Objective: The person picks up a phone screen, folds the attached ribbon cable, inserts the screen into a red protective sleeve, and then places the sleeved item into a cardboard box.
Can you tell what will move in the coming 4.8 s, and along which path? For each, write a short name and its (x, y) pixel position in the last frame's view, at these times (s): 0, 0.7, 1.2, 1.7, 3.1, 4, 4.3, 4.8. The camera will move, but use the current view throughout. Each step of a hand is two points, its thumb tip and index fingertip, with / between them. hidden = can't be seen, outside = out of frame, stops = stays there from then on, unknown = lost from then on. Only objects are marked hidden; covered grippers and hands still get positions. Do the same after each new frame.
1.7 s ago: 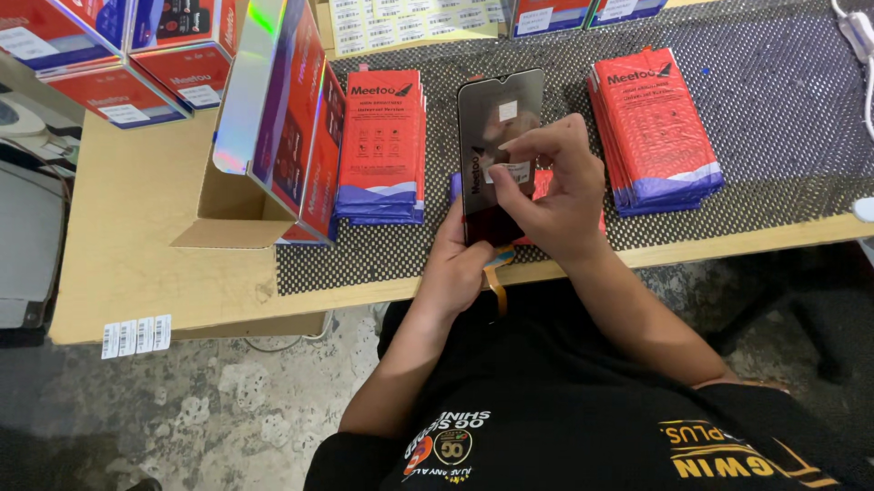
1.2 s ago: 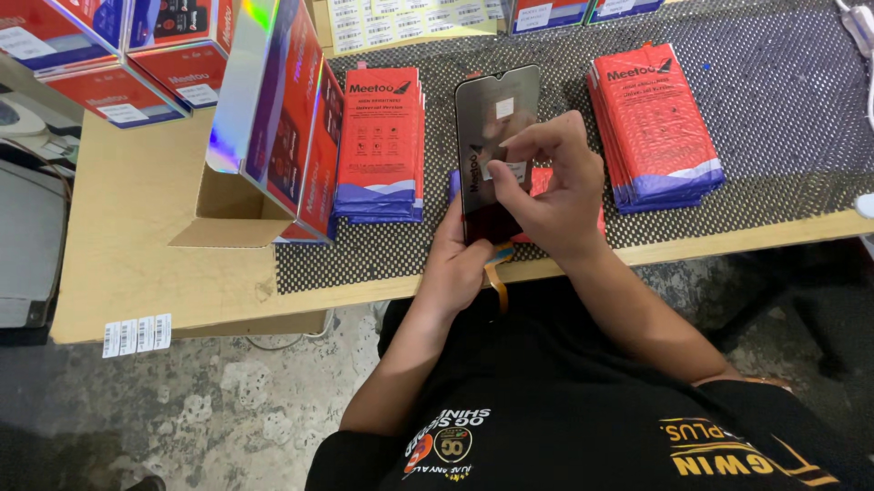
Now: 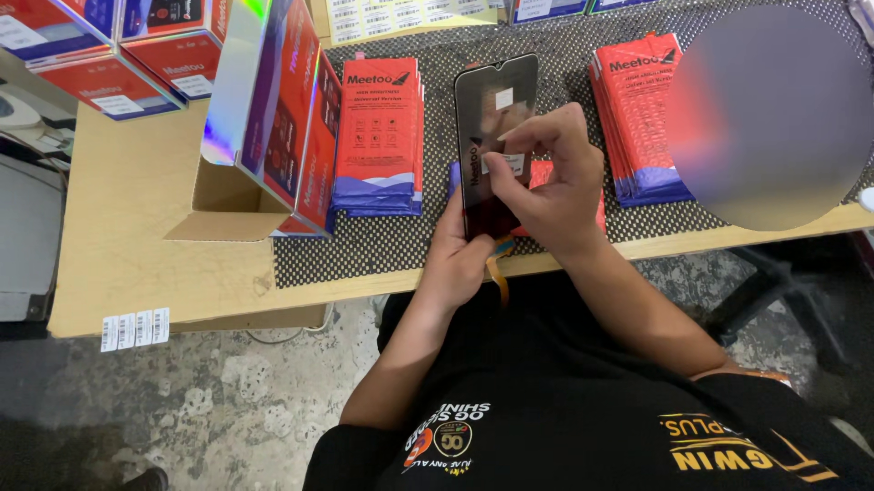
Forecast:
phone screen with orange ribbon cable: (494, 145) (491, 144) (483, 146) (493, 153) (474, 145) (472, 146) (475, 149) (481, 148)
left hand: (487, 242)/(501, 176) (491, 240)/(498, 166) (495, 248)/(489, 179) (494, 251)/(493, 184) (488, 249)/(478, 177) (486, 231)/(482, 170) (471, 221)/(481, 168) (479, 244)/(485, 173)
right hand: (486, 153)/(514, 139) (482, 148)/(515, 130) (488, 142)/(552, 88) (478, 164)/(536, 67) (498, 161)/(537, 85) (559, 340)/(520, 313) (559, 339)/(514, 305) (559, 340)/(508, 295)

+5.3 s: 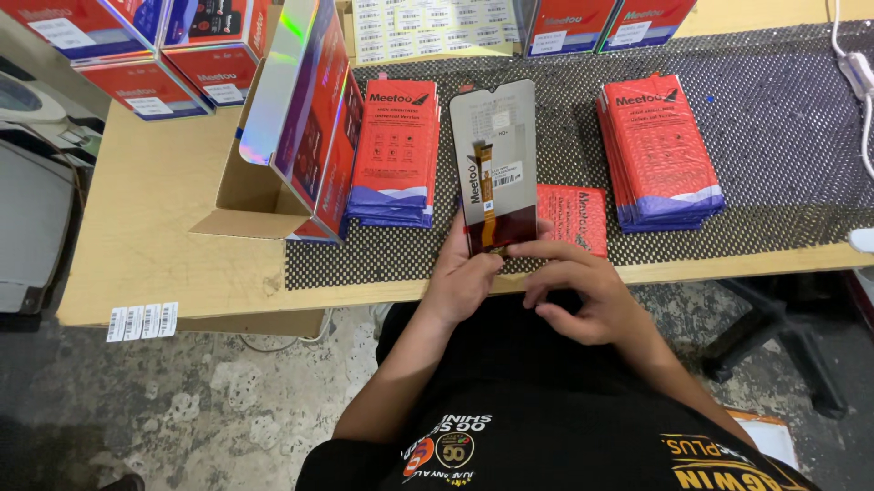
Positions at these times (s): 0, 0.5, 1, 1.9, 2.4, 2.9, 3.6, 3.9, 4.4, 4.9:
phone screen with orange ribbon cable: (496, 168) (579, 181) (668, 211) (729, 207) (656, 211) (632, 213) hidden hidden hidden hidden
red Meetoo protective sleeve: (557, 218) (557, 218) (547, 211) (585, 244) (592, 242) (577, 240) (581, 243) (587, 210) (696, 127) (667, 151)
left hand: (505, 265)/(505, 199) (521, 260)/(538, 191) (583, 296)/(583, 180) (556, 299)/(576, 195) (567, 297)/(567, 187) (560, 295)/(552, 185) (566, 295)/(558, 185) (600, 284)/(537, 155) (659, 263)/(650, 173) (646, 265)/(645, 185)
right hand: (538, 310)/(521, 287) (559, 282)/(565, 219) (647, 251)/(648, 227) (710, 244)/(728, 225) (629, 267)/(626, 230) (609, 264)/(615, 221) (623, 268)/(632, 200) (553, 311)/(564, 248) (741, 178)/(763, 127) (679, 182)/(703, 150)

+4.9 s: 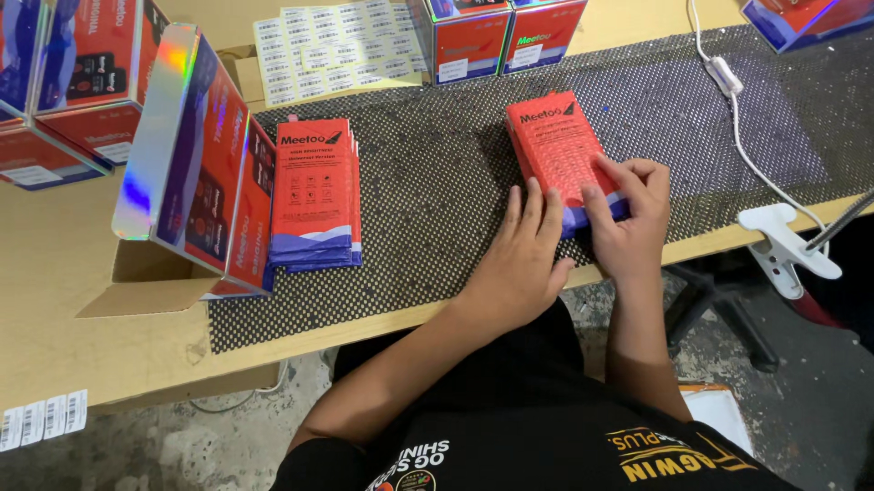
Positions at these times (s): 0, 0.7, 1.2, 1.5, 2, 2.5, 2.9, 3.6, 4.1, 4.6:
red Meetoo protective sleeve: (313, 185) (313, 185) (313, 185) (313, 185) (314, 195) (320, 199) (340, 238) (433, 225) (422, 239) (426, 261)
left hand: (569, 266)/(555, 192) (499, 272)/(489, 218) (340, 286)/(308, 235) (346, 280)/(306, 231) (327, 286)/(317, 245) (306, 289)/(292, 248) (297, 285)/(288, 284) (432, 290)/(341, 200) (417, 277)/(349, 217) (412, 289)/(361, 226)
right hand: (584, 185)/(599, 154) (580, 263)/(566, 224) (435, 283)/(425, 233) (433, 286)/(427, 255) (432, 285)/(425, 261) (430, 284)/(423, 263) (430, 286)/(423, 259) (510, 238)/(536, 222) (501, 229)/(495, 220) (483, 281)/(473, 276)

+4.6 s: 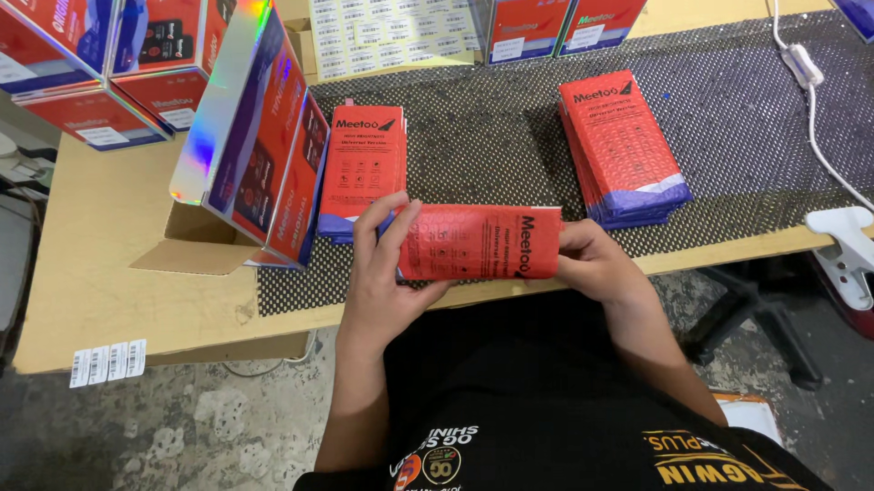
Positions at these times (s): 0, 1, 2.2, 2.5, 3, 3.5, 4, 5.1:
red Meetoo protective sleeve: (474, 243) (471, 237) (535, 203) stops
phone screen with orange ribbon cable: hidden (589, 205) (475, 151) (479, 142) (462, 148) (471, 161) (476, 163) (459, 149)
left hand: (459, 269)/(416, 203) (492, 282)/(456, 200) (450, 236)/(462, 171) (453, 226)/(458, 160) (476, 268)/(433, 150) (481, 266)/(445, 154) (475, 267)/(451, 161) (458, 229)/(438, 150)
right hand: (529, 267)/(519, 261) (666, 217)/(645, 181) (511, 210)/(509, 164) (497, 240)/(497, 186) (493, 249)/(514, 150) (498, 254)/(541, 159) (499, 258)/(530, 168) (524, 294)/(510, 214)

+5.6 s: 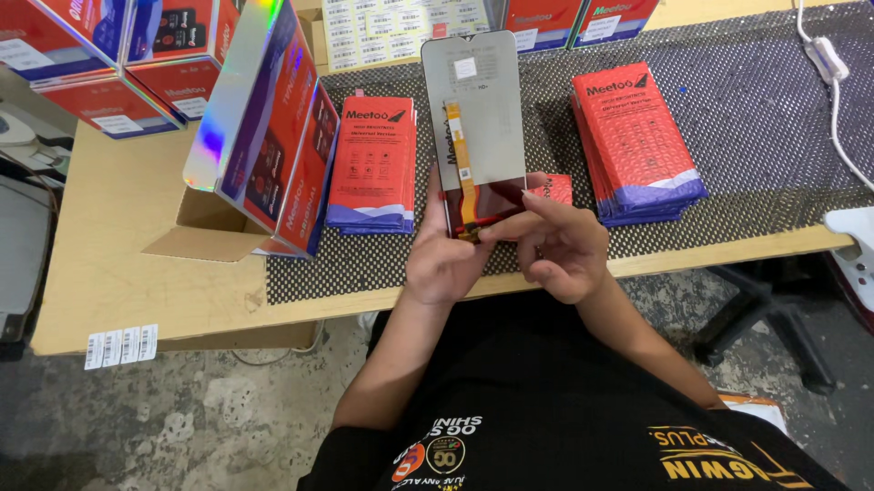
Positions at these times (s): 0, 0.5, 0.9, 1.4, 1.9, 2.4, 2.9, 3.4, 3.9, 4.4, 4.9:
phone screen with orange ribbon cable: (477, 134) (472, 132) (533, 136) (531, 151) (523, 170) (538, 182) (519, 181) (493, 199) (496, 190) stops
left hand: (477, 251)/(451, 143) (501, 240)/(464, 153) (505, 228)/(513, 150) (521, 258)/(470, 164) (509, 268)/(501, 241) (505, 269)/(505, 251) (462, 249)/(447, 208) (408, 226)/(386, 198) (414, 226)/(395, 190) (406, 229)/(379, 196) (405, 235)/(381, 202)
right hand: (531, 271)/(522, 197) (524, 239)/(513, 194) (535, 216)/(535, 167) (544, 187)/(537, 162) (569, 165)/(558, 133) (614, 103)/(622, 98) (608, 166)/(616, 164) (575, 232)/(582, 225) (586, 241)/(587, 238) (599, 237)/(598, 234) (601, 236)/(600, 234)

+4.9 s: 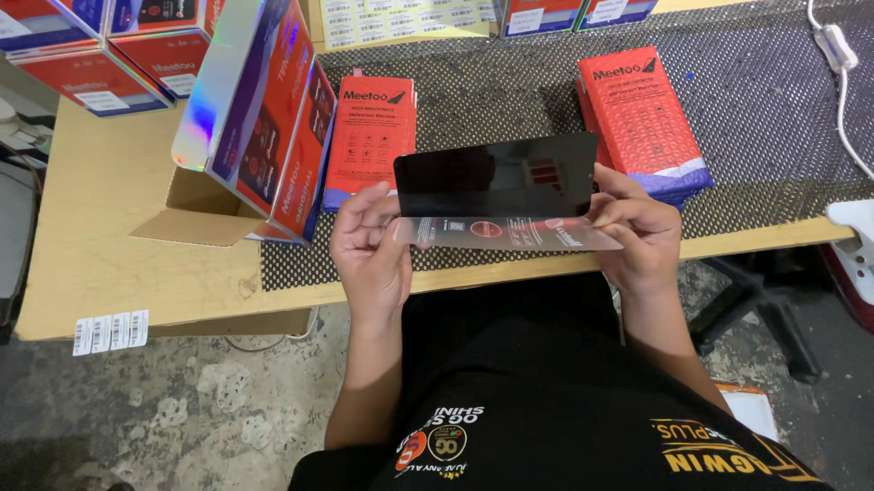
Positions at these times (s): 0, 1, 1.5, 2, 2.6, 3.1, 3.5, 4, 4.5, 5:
phone screen with orange ribbon cable: (496, 177) (503, 178) (514, 179) (509, 180) (503, 192) (505, 202) (504, 204) (506, 210) (511, 208) (517, 213)
left hand: (406, 222)/(381, 187) (417, 211)/(398, 180) (424, 206)/(407, 175) (421, 211)/(403, 172) (419, 223)/(412, 181) (414, 210)/(415, 185) (413, 210)/(415, 185) (421, 213)/(419, 185) (426, 213)/(425, 186) (426, 210)/(431, 190)
right hand: (606, 226)/(605, 224) (605, 238)/(607, 229) (611, 238)/(615, 228) (604, 230)/(607, 225) (619, 215)/(625, 190) (601, 219)/(614, 212) (603, 224)/(613, 212) (604, 215)/(606, 210) (615, 196)/(617, 196) (618, 190)/(623, 190)

